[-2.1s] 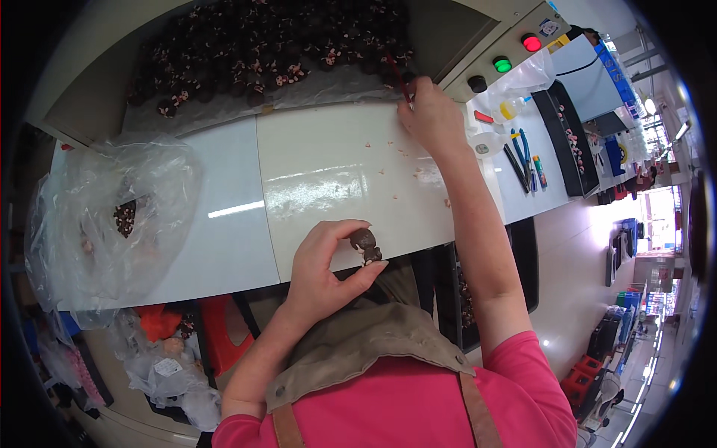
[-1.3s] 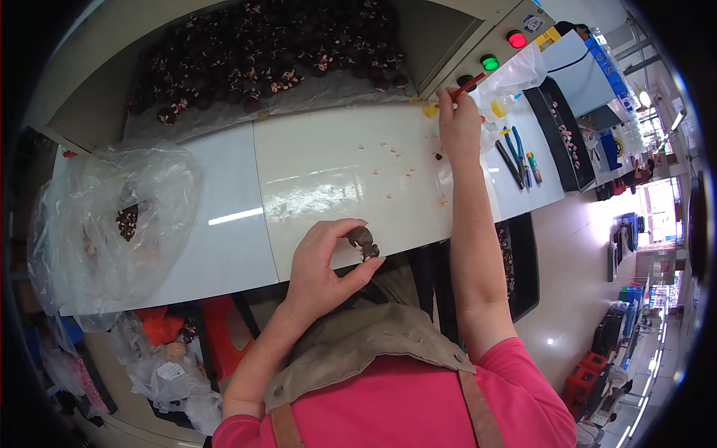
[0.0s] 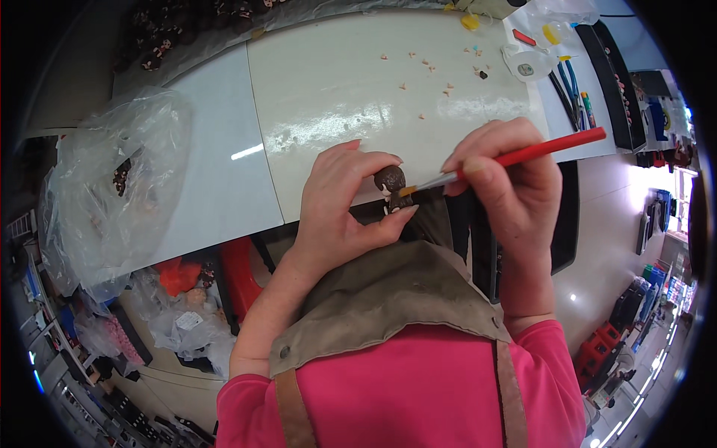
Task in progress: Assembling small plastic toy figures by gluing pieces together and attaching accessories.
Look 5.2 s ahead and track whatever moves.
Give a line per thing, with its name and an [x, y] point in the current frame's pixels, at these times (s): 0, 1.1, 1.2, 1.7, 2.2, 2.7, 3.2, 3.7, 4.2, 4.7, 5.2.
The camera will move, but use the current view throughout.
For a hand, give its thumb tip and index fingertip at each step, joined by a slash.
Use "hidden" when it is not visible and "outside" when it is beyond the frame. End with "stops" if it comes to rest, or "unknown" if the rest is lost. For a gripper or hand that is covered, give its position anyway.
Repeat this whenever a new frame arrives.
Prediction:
brown toy figure: [393, 188] [383, 168] [382, 165] [374, 168] [470, 199] [525, 224] hidden hidden hidden hidden hidden
red-handled paintbrush: [510, 159] outside outside outside stops
brown toy figure: hidden hidden hidden hidden hidden hidden outside outside [386, 164] [386, 186] [385, 196]
left hand: [404, 208]/[393, 164] [383, 189]/[376, 139] [390, 190]/[378, 139] [381, 194]/[372, 145] [450, 179]/[474, 192] outside outside outside [373, 182]/[371, 134] [367, 201]/[369, 157] [357, 201]/[375, 170]
right hand: [462, 162]/[465, 158] outside outside [474, 8]/[493, 4] [464, 218]/[464, 181] [518, 223]/[520, 221] [499, 231]/[500, 226] [505, 234]/[502, 211] [408, 186]/[407, 152] [411, 189]/[407, 167] [412, 192]/[405, 173]

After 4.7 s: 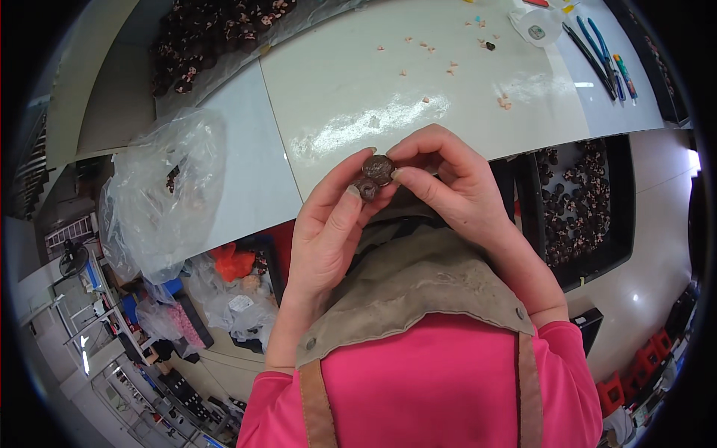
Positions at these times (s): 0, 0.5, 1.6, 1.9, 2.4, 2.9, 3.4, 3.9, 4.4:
brown toy figure: [375, 176] [374, 185] [381, 208] [383, 205] [349, 199] [357, 180] [385, 197] [388, 202] [389, 206]
white glue bottle with yellow nozzle: [538, 27] [538, 27] [538, 27] [538, 27] [538, 27] [538, 27] [538, 27] [591, 43] [573, 211]
left hand: [348, 192]/[362, 150] [341, 192]/[368, 162] [383, 247]/[373, 179] [384, 236]/[368, 167] [362, 217]/[336, 160] [359, 202]/[340, 140] [358, 188]/[376, 153] [353, 198]/[378, 167] [351, 195]/[392, 178]
right hand: [403, 177]/[395, 156] [402, 179]/[394, 162] [392, 238]/[390, 179] [396, 234]/[387, 178] outside outside [602, 68]/[608, 58] [578, 48]/[578, 34] [562, 262]/[581, 180]

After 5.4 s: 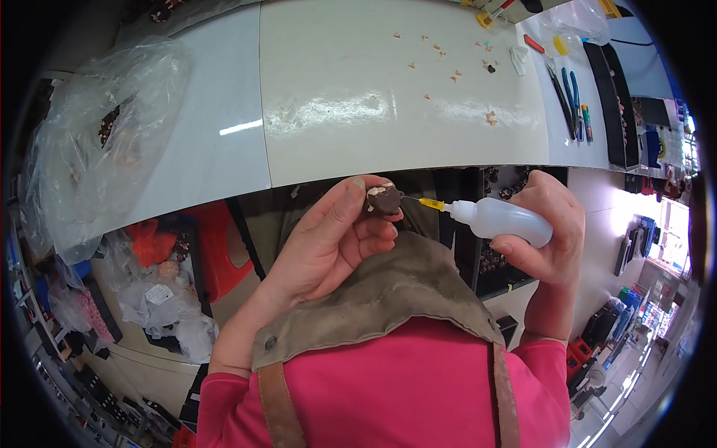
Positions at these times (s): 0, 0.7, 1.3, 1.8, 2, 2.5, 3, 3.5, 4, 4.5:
brown toy figure: hidden hidden [366, 149] [392, 134] [389, 134] [393, 133] [402, 134] [376, 129] [374, 134] [378, 135]
white glue bottle with yellow nozzle: [502, 221] [502, 215] [556, 96] [545, 94] stops
tiny peach plastic piece: hidden hidden hidden [490, 112] [487, 110] [470, 124] [419, 134] [423, 112] [419, 103] [416, 131]
right hand: [478, 252]/[513, 213] [491, 238]/[516, 206] [549, 93]/[559, 90] [503, 121]/[503, 115] [499, 119]/[501, 113] [489, 122]/[489, 116] [436, 135]/[435, 124] [448, 115]/[447, 104] [432, 114]/[432, 107] [424, 135]/[421, 126]

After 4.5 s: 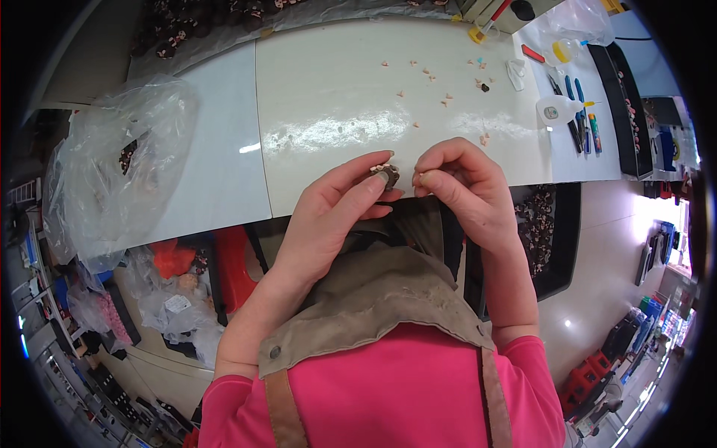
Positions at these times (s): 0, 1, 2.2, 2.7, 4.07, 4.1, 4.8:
brown toy figure: [384, 176] [385, 181] [386, 177] [388, 180] [386, 178] [388, 179] [532, 240]
tiny peach plastic piece: [419, 174] [398, 179] [401, 177] [402, 183] hidden hidden hidden
left hand: [376, 176]/[385, 157] [384, 189]/[386, 160] [384, 183]/[385, 159] [387, 189]/[386, 162] [390, 196]/[386, 158] [390, 200]/[386, 161] [228, 8]/outside
right hand: [426, 177]/[424, 167] [405, 180]/[405, 172] [415, 176]/[401, 168] [414, 185]/[404, 177] [409, 201]/[405, 177] [407, 209]/[407, 175] [518, 241]/[524, 234]

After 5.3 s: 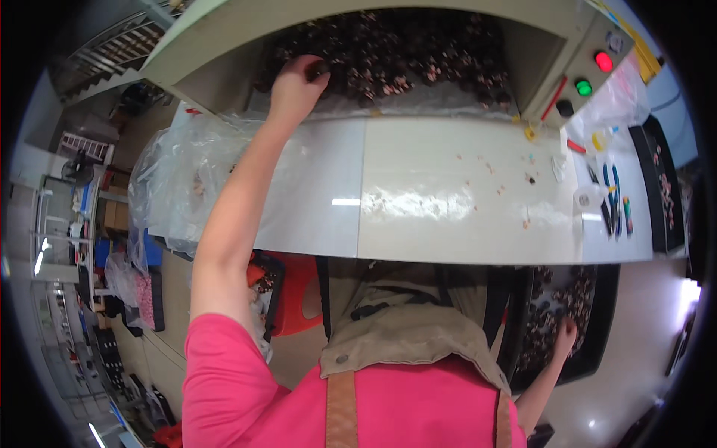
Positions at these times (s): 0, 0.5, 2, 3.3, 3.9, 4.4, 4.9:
brown toy figure: [316, 71] [454, 262] [449, 271] stops
left hand: [330, 81]/[329, 64] [448, 253]/[461, 237] [439, 261]/[454, 246] [437, 261]/[449, 249] [434, 259]/[445, 251] [430, 261]/[442, 245] [435, 260]/[442, 238]
right hand: [561, 319]/[562, 320] [449, 288]/[471, 263] [443, 293]/[463, 274] [445, 292]/[459, 274] [449, 290]/[462, 272] [442, 291]/[464, 261] [438, 292]/[455, 252]

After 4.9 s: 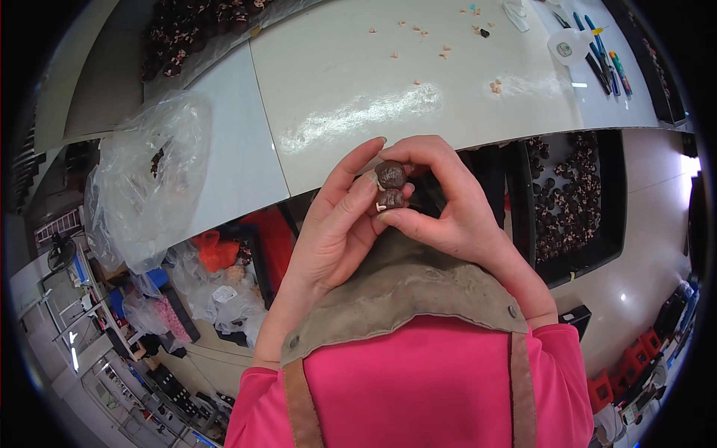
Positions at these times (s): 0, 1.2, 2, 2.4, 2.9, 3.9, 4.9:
left hand: [366, 176]/[374, 140] [356, 169]/[385, 143] [358, 170]/[391, 151] [351, 170]/[386, 146] [350, 171]/[391, 146] unknown
right hand: [391, 217]/[391, 154] [391, 218]/[383, 160] [388, 215]/[388, 158] [388, 213]/[383, 157] [388, 217]/[384, 158] [388, 216]/[381, 167] [391, 216]/[379, 163]

